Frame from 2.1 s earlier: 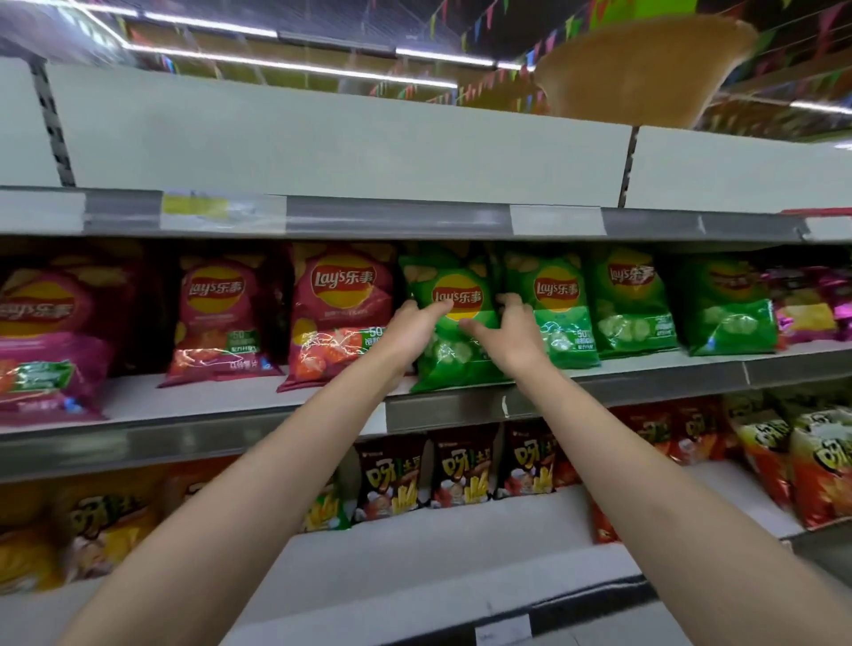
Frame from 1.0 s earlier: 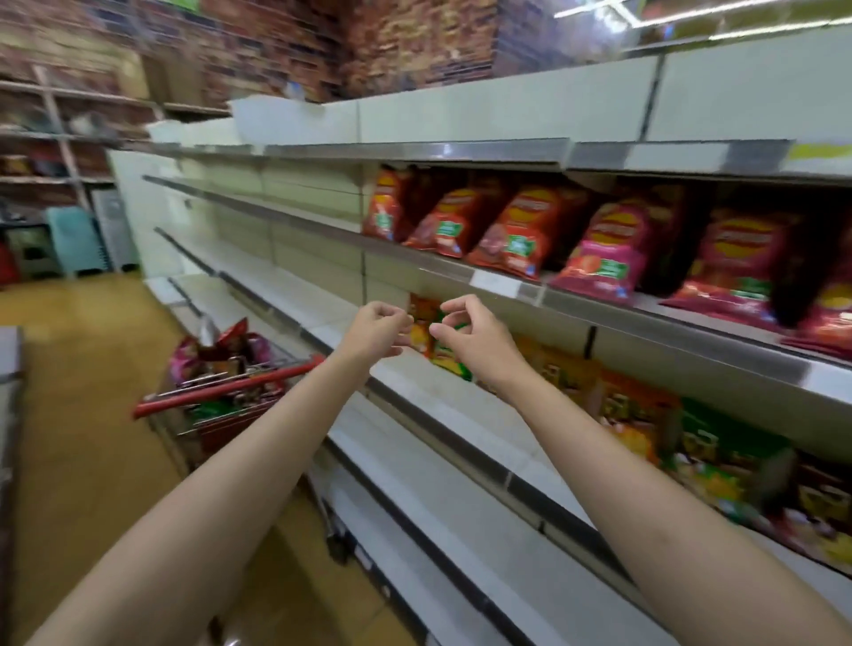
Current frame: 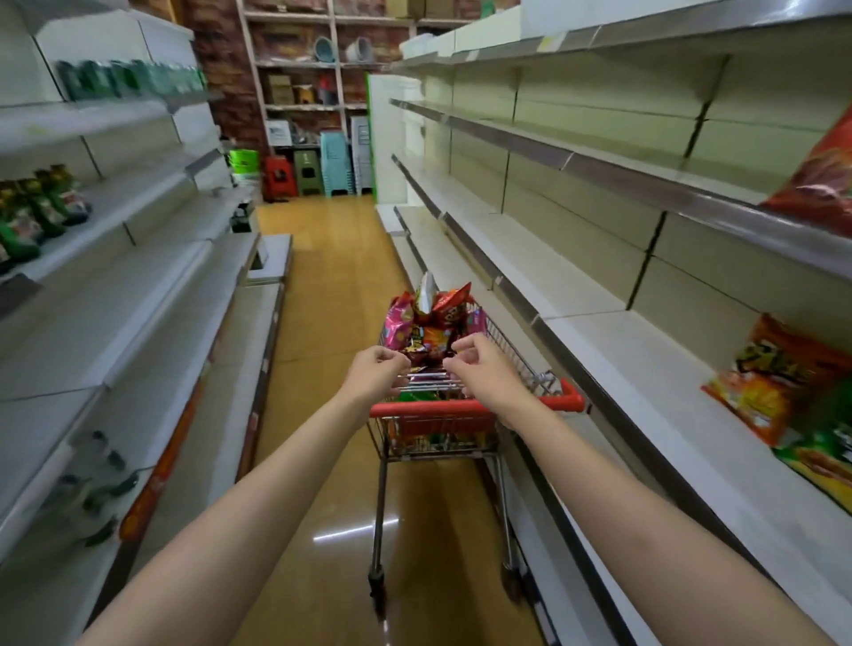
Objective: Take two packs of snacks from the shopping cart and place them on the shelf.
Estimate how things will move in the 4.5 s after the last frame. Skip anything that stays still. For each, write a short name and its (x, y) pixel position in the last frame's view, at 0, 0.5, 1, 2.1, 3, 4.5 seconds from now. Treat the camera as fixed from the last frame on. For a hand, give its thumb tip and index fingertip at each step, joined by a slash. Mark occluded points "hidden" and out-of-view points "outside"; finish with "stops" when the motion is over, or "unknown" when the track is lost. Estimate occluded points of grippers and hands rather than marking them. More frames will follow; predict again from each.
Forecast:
dark brown potato stick bag: hidden (412, 352) (412, 352) (420, 335) (385, 308) (401, 272)
pink Lay's chip bag: (397, 322) (397, 322) (397, 322) (397, 322) (397, 322) (430, 290)
left hand: (405, 359)/(407, 362) (413, 316)/(414, 319) (401, 334)/(403, 336) (400, 324)/(398, 336) (381, 297)/(384, 307) (388, 258)/(408, 272)
right hand: (443, 356)/(450, 346) (451, 307)/(450, 313) (430, 326)/(430, 327) (438, 328)/(438, 323) (426, 314)/(421, 318) (447, 272)/(440, 268)

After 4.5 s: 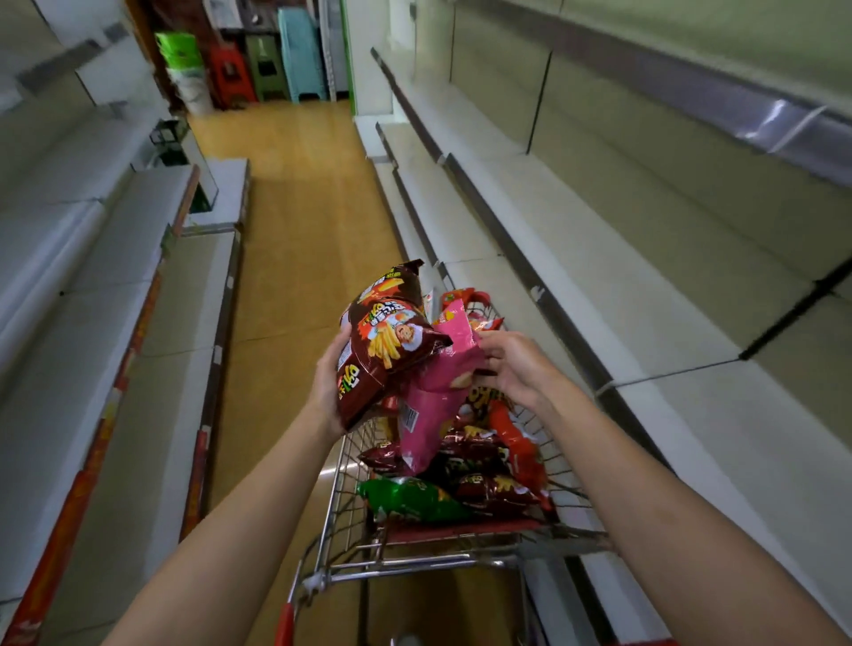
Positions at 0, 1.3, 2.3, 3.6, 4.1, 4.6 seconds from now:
dark brown potato stick bag: (383, 340) (361, 314) (575, 400) (392, 348) (392, 366) (510, 398)
pink Lay's chip bag: (439, 386) (643, 398) (731, 429) (600, 372) (549, 395) (689, 507)
left hand: (355, 324)/(395, 339) (346, 312)/(400, 313) (538, 447)/(694, 371) (390, 310)/(409, 331) (410, 342)/(425, 353) (529, 425)/(512, 368)
right hand: (471, 347)/(461, 346) (719, 416)/(644, 358) outside/(734, 405) (662, 377)/(573, 329) (553, 369)/(545, 360) (714, 466)/(706, 451)

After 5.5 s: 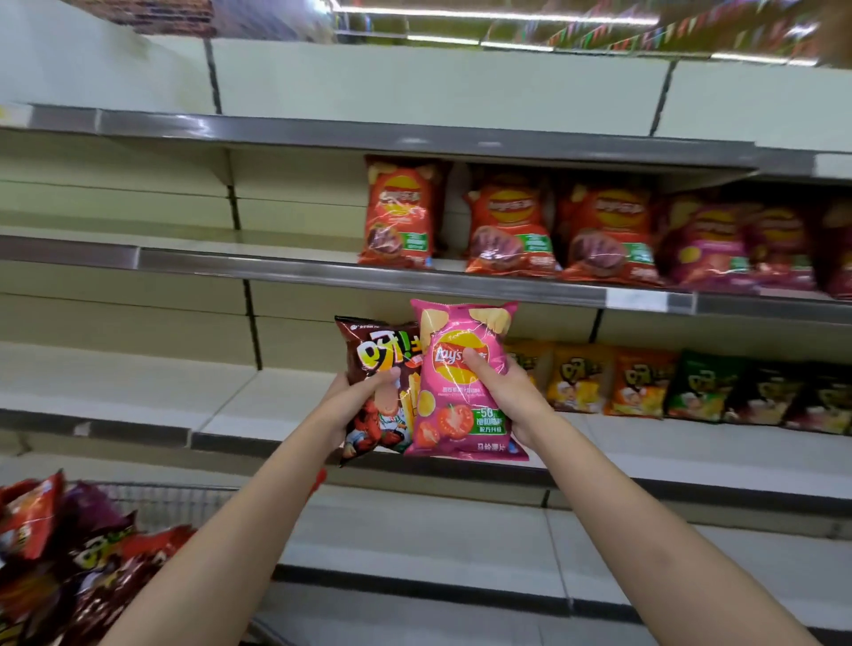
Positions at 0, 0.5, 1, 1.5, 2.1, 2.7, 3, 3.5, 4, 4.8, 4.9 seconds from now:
dark brown potato stick bag: (379, 388) (581, 446) (775, 481) (847, 369) (745, 263) (799, 267) outside outside outside (814, 427) (813, 428)
pink Lay's chip bag: (463, 381) (692, 450) outside outside (843, 260) (820, 268) (772, 252) stops
left hand: (403, 372)/(387, 371) (612, 431)/(557, 417) (808, 474)/(741, 457) outside/(810, 345) (776, 229)/(684, 244) (824, 242)/(753, 249) outside/(829, 264) outside outside (820, 425)/(793, 420) (816, 421)/(779, 420)
right hand: (460, 352)/(469, 354) (710, 416)/(695, 416) outside outside outside/(840, 250) (845, 225)/(840, 240) outside outside outside (818, 424)/(818, 426) (825, 429)/(830, 427)

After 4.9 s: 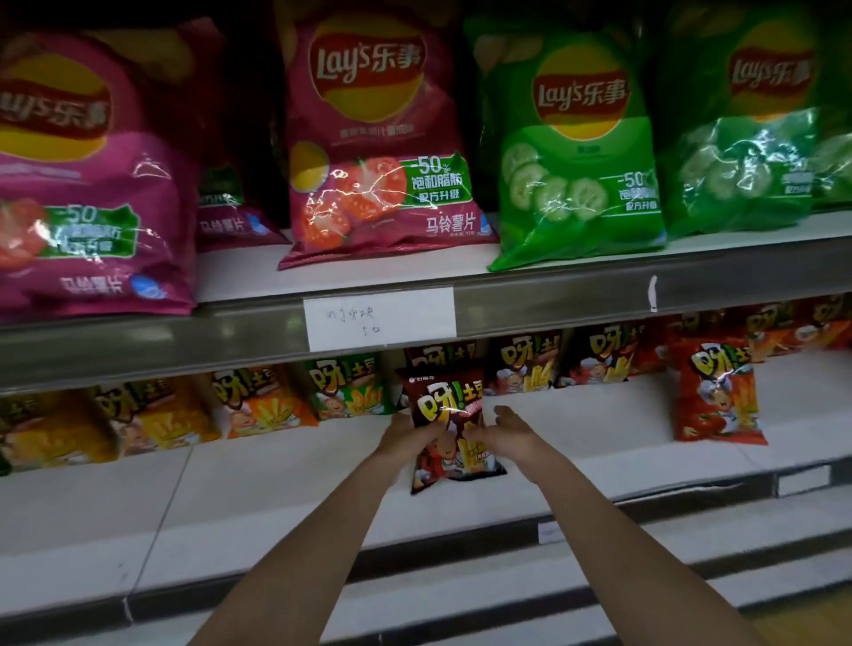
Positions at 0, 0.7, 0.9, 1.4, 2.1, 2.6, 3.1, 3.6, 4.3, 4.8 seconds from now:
dark brown potato stick bag: (451, 429) (454, 464) (454, 464) hidden hidden hidden hidden hidden hidden hidden
left hand: (449, 421)/(426, 415) (371, 571)/(342, 564) outside outside unknown
right hand: (457, 433)/(494, 409) (376, 583)/(395, 526) outside/(242, 607) outside unknown

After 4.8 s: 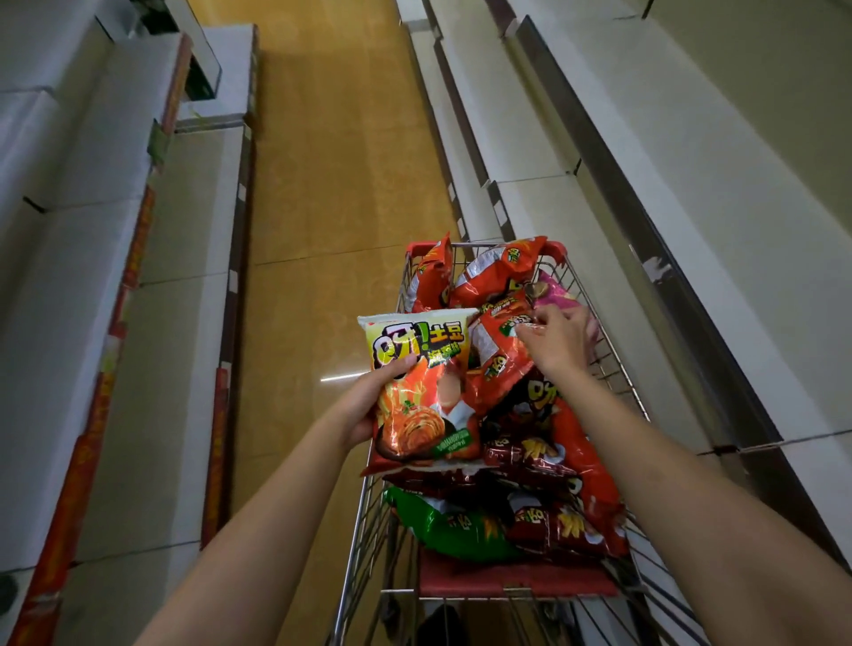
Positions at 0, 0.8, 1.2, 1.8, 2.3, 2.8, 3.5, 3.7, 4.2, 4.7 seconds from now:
white and orange potato stick bag: (422, 389) (423, 368) (541, 526) outside outside hidden hidden hidden hidden hidden
red potato stick bag: (503, 349) (542, 373) (613, 449) outside outside hidden hidden hidden hidden hidden
left hand: (421, 363)/(430, 373) (398, 339)/(422, 347) (539, 510)/(530, 441) outside unknown
right hand: (518, 326)/(536, 312) (589, 345)/(593, 353) (660, 412)/(671, 429) outside unknown

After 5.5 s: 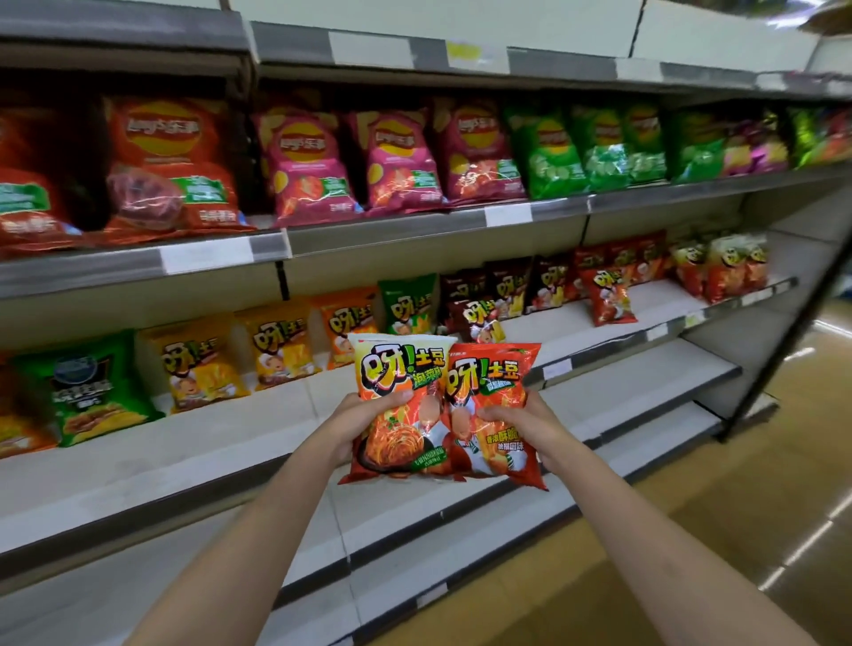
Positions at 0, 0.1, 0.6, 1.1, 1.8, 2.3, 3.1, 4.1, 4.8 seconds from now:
white and orange potato stick bag: (401, 406) (422, 387) (481, 333) (520, 330) (683, 301) (684, 295) (628, 273) (743, 261) (836, 263)
red potato stick bag: (493, 413) (511, 398) (558, 348) (588, 347) (740, 310) (734, 305) (636, 287) (627, 287) (627, 287)
left hand: (413, 394)/(406, 394) (436, 377)/(427, 376) (493, 323)/(485, 322) (537, 319)/(521, 322) (705, 288)/(676, 296) (705, 277)/(668, 292) (641, 257)/(613, 272) (767, 244)/(728, 257) (840, 260)/(817, 258)
right hand: (472, 416)/(491, 397) (492, 397)/(512, 379) (536, 339)/(559, 334) (576, 340)/(596, 333) (738, 303)/(747, 300) (731, 295)/(744, 296) (647, 278)/(651, 277) (755, 252)/(737, 259) (850, 259)/(845, 265)

